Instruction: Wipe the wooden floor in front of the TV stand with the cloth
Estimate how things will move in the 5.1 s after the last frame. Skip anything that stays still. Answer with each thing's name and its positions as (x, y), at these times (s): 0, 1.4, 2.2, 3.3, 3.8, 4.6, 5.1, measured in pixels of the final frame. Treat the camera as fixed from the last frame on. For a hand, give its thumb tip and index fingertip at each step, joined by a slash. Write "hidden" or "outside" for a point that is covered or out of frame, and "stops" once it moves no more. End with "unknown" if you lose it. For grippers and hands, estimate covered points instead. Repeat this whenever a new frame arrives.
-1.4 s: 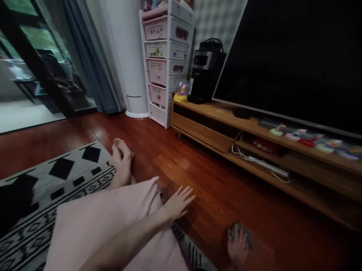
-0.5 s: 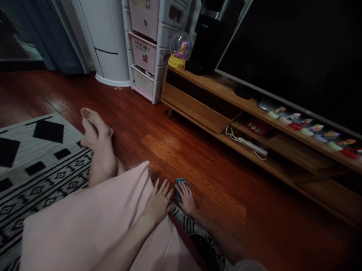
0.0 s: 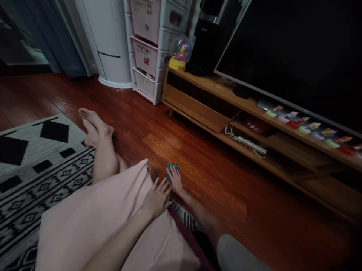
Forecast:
blue cleaning cloth: (173, 171) (212, 216) (209, 219) (235, 207) (224, 217) (194, 197) (240, 215)
left hand: (172, 202)/(173, 188) (183, 219)/(186, 207) (183, 218)/(186, 205) (182, 217)/(184, 204) (183, 217)/(184, 204) stops
right hand: (167, 180)/(166, 168) (206, 224)/(205, 210) (204, 231)/(202, 214) (225, 204)/(233, 198) (219, 227)/(216, 212) (192, 213)/(187, 198) (231, 210)/(242, 206)

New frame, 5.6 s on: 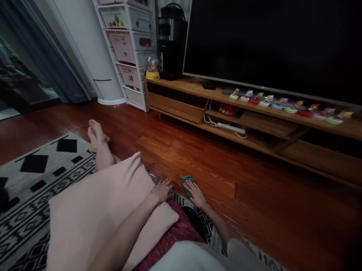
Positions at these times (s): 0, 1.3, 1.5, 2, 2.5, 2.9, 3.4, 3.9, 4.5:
blue cleaning cloth: (189, 185) (206, 165) (194, 156) (147, 159) (180, 142) (165, 169) (168, 155) (198, 168) (201, 189)
left hand: (172, 196)/(175, 187) (176, 197)/(177, 187) (173, 187)/(174, 177) (154, 179)/(160, 174) (155, 181)/(160, 178) (165, 191)/(167, 181) (168, 189)/(169, 177) stops
right hand: (190, 198)/(183, 184) (200, 167)/(203, 161) (189, 155)/(193, 151) (144, 168)/(140, 159) (175, 144)/(177, 140) (161, 175)/(158, 167) (164, 161)/(162, 154) (192, 171)/(192, 164) (195, 194)/(193, 185)

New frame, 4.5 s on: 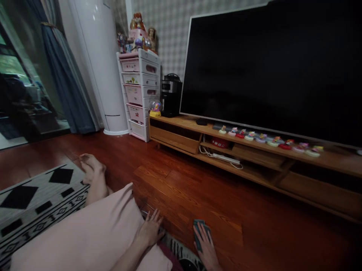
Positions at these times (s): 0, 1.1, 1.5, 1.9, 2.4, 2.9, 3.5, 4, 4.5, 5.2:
blue cleaning cloth: (201, 233) (197, 220) (210, 237) (200, 223) (242, 243) (223, 245) (222, 223) (229, 242) (236, 220) (225, 201)
left hand: (163, 234)/(163, 217) (175, 249)/(176, 231) (176, 249)/(176, 232) (175, 248)/(176, 231) (175, 248)/(175, 234) (173, 249)/(173, 233) (173, 248)/(173, 234) (175, 247)/(174, 232) (176, 254)/(177, 237) (176, 237)/(181, 221)
right hand: (195, 241)/(193, 227) (190, 226)/(189, 213) (201, 242)/(201, 228) (192, 229)/(192, 216) (231, 238)/(238, 230) (219, 257)/(214, 238) (212, 227)/(215, 214) (225, 253)/(220, 234) (227, 220)/(233, 213) (220, 205)/(220, 197)

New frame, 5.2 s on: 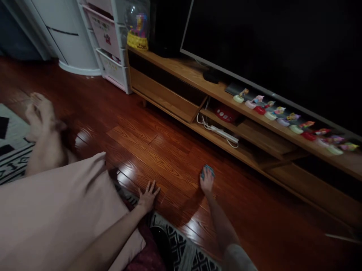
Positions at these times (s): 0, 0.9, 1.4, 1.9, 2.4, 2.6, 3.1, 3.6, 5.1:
blue cleaning cloth: (208, 172) (158, 162) (158, 169) (135, 156) (164, 166) (175, 175) (127, 156) (175, 180) (171, 177)
left hand: (151, 203)/(160, 188) (155, 203)/(160, 189) (160, 190)/(164, 175) (146, 160)/(138, 151) (173, 179)/(171, 167) (182, 193)/(182, 178) (138, 158)/(131, 151) (177, 195)/(182, 184) (176, 190)/(178, 178)
right hand: (202, 176)/(204, 168) (150, 171)/(152, 159) (194, 194)/(193, 183) stops

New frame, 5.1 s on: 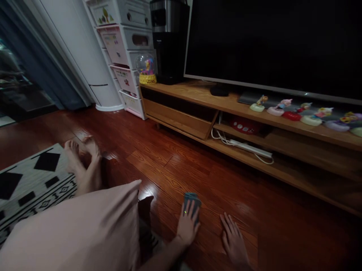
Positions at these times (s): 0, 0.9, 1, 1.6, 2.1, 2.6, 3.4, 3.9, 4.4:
blue cleaning cloth: (191, 205) (190, 204) (202, 213) (172, 197) (174, 195) (177, 177) (147, 156) (177, 150) (163, 179)
left hand: (199, 224)/(199, 207) (196, 220)/(196, 206) (208, 237)/(210, 219) (182, 215)/(180, 197) (153, 222)/(160, 203) (152, 223)/(156, 203) (138, 229)/(143, 210) (134, 231)/(140, 211) (140, 236)/(148, 212)
right hand: (223, 231)/(221, 216) (223, 231)/(221, 215) (223, 230)/(221, 215) (223, 228)/(219, 212) (161, 212)/(164, 195) (166, 183)/(171, 173) (139, 165)/(142, 155) (168, 150)/(176, 146) (154, 189)/(159, 175)

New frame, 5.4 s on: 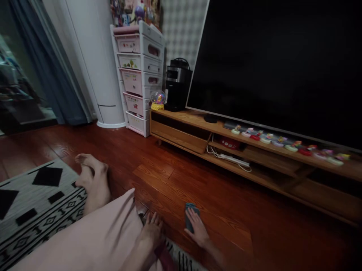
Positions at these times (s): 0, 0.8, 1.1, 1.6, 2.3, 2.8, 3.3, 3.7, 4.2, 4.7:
blue cleaning cloth: (192, 215) (233, 235) (227, 246) (225, 232) (228, 242) outside (238, 261) (221, 234) (205, 256) (197, 237)
right hand: (185, 230)/(186, 212) (222, 241)/(223, 226) (227, 267)/(218, 239) (215, 235)/(217, 222) (218, 247)/(219, 230) outside/(224, 268) (229, 268)/(229, 248) (213, 243)/(213, 225) outside/(195, 254) (196, 255)/(188, 234)

